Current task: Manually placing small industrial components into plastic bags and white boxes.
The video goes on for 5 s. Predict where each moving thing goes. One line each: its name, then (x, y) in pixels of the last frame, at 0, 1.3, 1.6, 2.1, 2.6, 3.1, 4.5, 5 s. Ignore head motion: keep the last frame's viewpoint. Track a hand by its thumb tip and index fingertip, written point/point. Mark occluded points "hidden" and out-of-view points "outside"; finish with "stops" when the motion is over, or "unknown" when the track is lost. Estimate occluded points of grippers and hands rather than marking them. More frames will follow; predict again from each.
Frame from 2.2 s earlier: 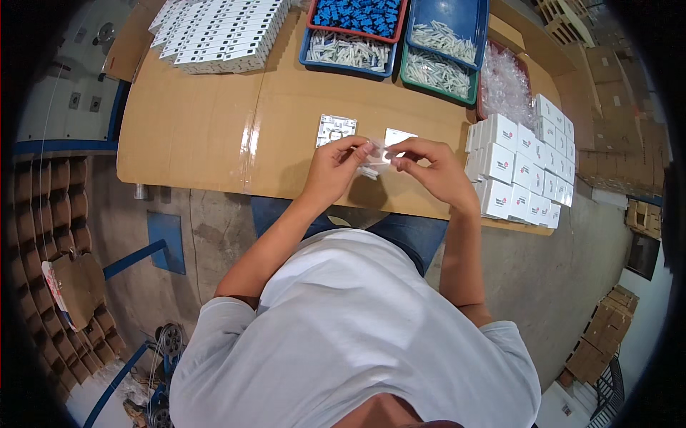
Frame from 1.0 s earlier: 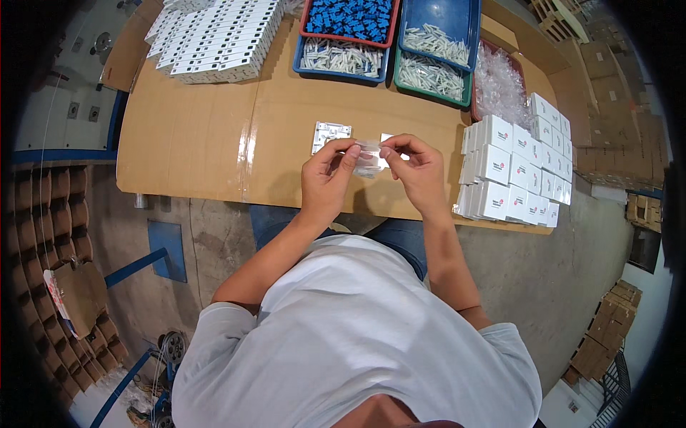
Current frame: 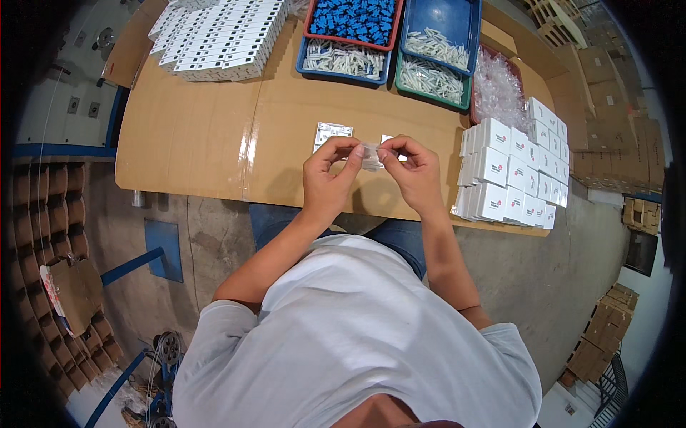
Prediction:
small clear plastic bag of parts: (371, 157) (374, 161) (371, 166) (350, 181) (336, 146) (335, 143) (334, 150) (336, 151)
left hand: (361, 151)/(361, 146) (369, 155)/(369, 151) (367, 158)/(367, 152) (340, 174)/(352, 177) (332, 152)/(333, 139) (328, 145)/(326, 138) (330, 168)/(328, 158) (327, 170)/(324, 161)
right hand: (380, 153)/(379, 150) (379, 154)/(378, 152) (379, 157)/(376, 151) (361, 179)/(358, 174) (349, 147)/(345, 142) (346, 145)/(342, 139) (346, 146)/(344, 145) (350, 155)/(352, 153)

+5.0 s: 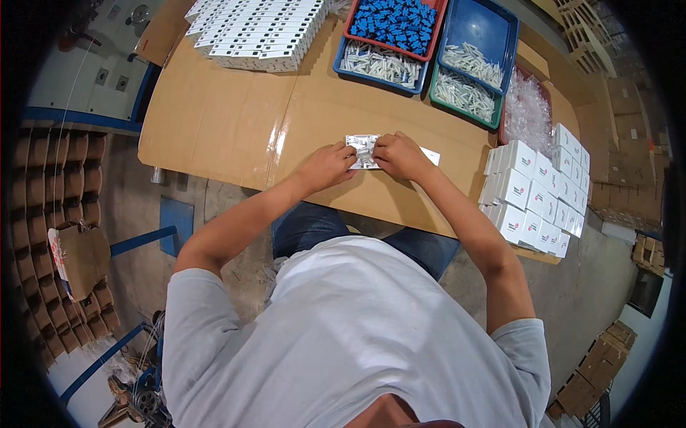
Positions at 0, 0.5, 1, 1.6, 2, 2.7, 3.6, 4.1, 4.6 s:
left hand: (352, 172)/(351, 163) (353, 172)/(365, 160) (355, 173)/(367, 157) (358, 173)/(366, 158) (358, 173)/(367, 159) (356, 172)/(363, 157) (365, 177)/(350, 132) stops
right hand: (377, 160)/(379, 158) (376, 160)/(375, 156) (376, 164)/(378, 157) (379, 161)/(381, 156) (381, 158)/(381, 153) (378, 158)/(379, 157) (399, 48)/(399, 40) outside outside

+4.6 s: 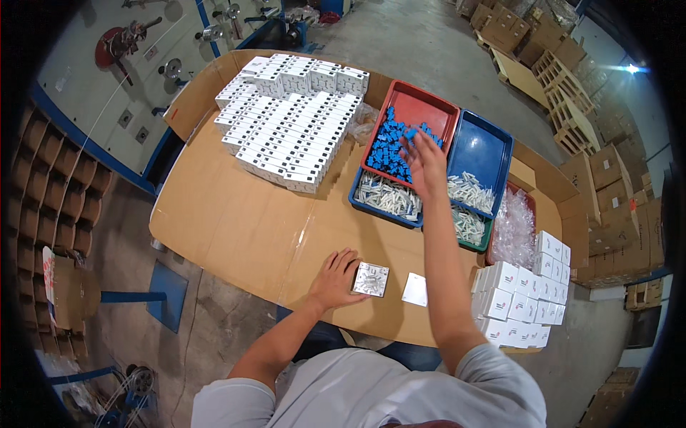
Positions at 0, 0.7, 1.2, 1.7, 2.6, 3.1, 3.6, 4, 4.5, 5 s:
white square cover plate: (417, 290) (417, 290) (417, 290) (417, 290) (417, 290) (417, 290) (417, 290) (418, 287) (426, 294) (433, 296)
small blue connector: (411, 134) (428, 243) (403, 249) (368, 265) (365, 264) (365, 265) (364, 263) (362, 264) (363, 257) (385, 277)
left hand: (367, 294)/(358, 259) (367, 293)/(358, 257) (367, 291)/(359, 256) (367, 294)/(360, 258) (368, 294)/(360, 257) (368, 293)/(360, 257) (368, 293)/(360, 257) (367, 292)/(360, 257) (369, 279)/(362, 252) (358, 265)/(386, 264)
right hand: (417, 137)/(413, 128) (437, 248)/(432, 227) (399, 257)/(405, 243) (368, 272)/(371, 259) (366, 271)/(366, 258) (365, 271)/(367, 259) (365, 271)/(367, 257) (419, 288)/(431, 272) (427, 290)/(438, 280) (430, 286)/(430, 277)

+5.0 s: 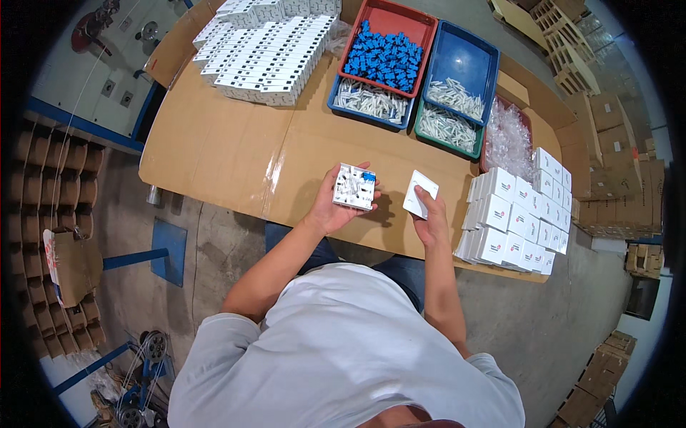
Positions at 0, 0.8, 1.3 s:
white square cover plate: (421, 195) (419, 191) (410, 185)
right hand: (418, 188)/(418, 180) (426, 189)/(416, 176) (430, 182)/(407, 168)

